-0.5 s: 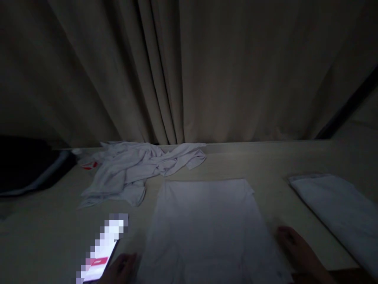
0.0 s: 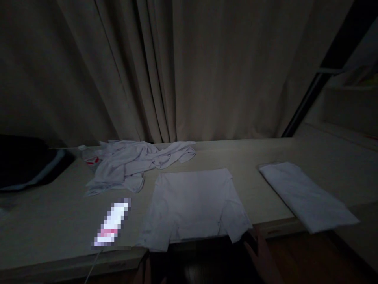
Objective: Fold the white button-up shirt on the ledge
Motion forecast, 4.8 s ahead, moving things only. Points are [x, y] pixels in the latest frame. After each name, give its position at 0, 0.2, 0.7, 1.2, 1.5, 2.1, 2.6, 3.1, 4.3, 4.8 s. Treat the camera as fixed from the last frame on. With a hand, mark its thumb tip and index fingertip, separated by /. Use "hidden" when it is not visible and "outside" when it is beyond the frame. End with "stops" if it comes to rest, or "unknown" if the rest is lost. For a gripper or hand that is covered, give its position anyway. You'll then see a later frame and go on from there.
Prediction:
right hand: [248, 242]/[251, 230] [248, 253]/[253, 238] [244, 222]/[246, 226] [246, 226]/[248, 227] [244, 223]/[245, 229] [246, 224]/[247, 227] [245, 216]/[244, 219] [249, 222]/[250, 227] [242, 215]/[240, 213] [245, 224]/[244, 224]

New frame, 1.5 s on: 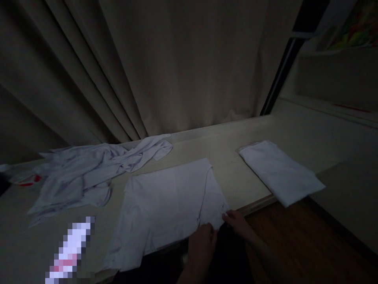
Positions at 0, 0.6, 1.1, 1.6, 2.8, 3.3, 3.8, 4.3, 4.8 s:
white short-sleeved shirt: [169, 206] [170, 206] [171, 207] [172, 205] [172, 206] [172, 207] [172, 206] [174, 207] [179, 204]
left hand: [213, 229]/[213, 233] [216, 233]/[214, 226] [215, 224]/[212, 215] [218, 230]/[214, 219] [206, 210]/[206, 209] [210, 218]/[209, 216] [213, 219]/[212, 214] [101, 272]/[111, 258] [108, 271]/[115, 262]
right hand: [223, 214]/[225, 218] [225, 214]/[227, 216] [222, 208]/[222, 210] [227, 212]/[229, 216] [220, 207]/[218, 205] [225, 213]/[224, 214] [221, 213]/[223, 212] [182, 236]/[185, 236] [136, 269]/[132, 254]

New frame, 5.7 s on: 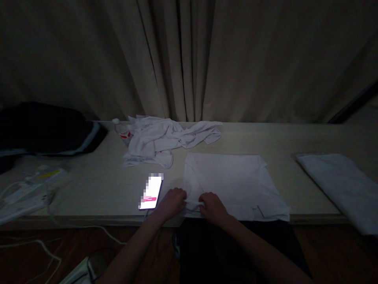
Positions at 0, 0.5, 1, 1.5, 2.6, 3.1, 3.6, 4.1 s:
white short-sleeved shirt: [232, 186] [228, 185] [228, 187] [231, 187] [225, 186] [226, 186] [223, 177] [221, 177]
left hand: [182, 204]/[184, 201] [183, 212]/[186, 211] [180, 203]/[176, 205] [186, 198]/[181, 206] [188, 159]/[183, 164] [186, 161]/[185, 164] [186, 151]/[184, 157] [183, 152]/[181, 157]
right hand: [202, 207]/[200, 202] [201, 216]/[200, 211] [280, 202]/[280, 201] [284, 205]/[286, 209] [258, 160]/[261, 165] [260, 162]/[261, 166] [253, 151]/[255, 157] [254, 152]/[255, 157]

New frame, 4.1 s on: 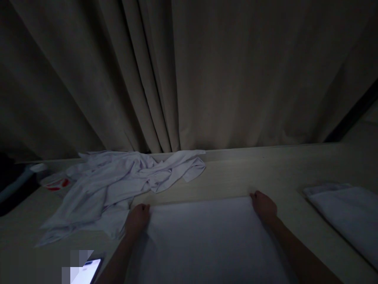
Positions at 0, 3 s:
white short-sleeved shirt: [207, 248] [210, 280]
left hand: [149, 204]/[149, 211] outside
right hand: [252, 193]/[254, 200] outside

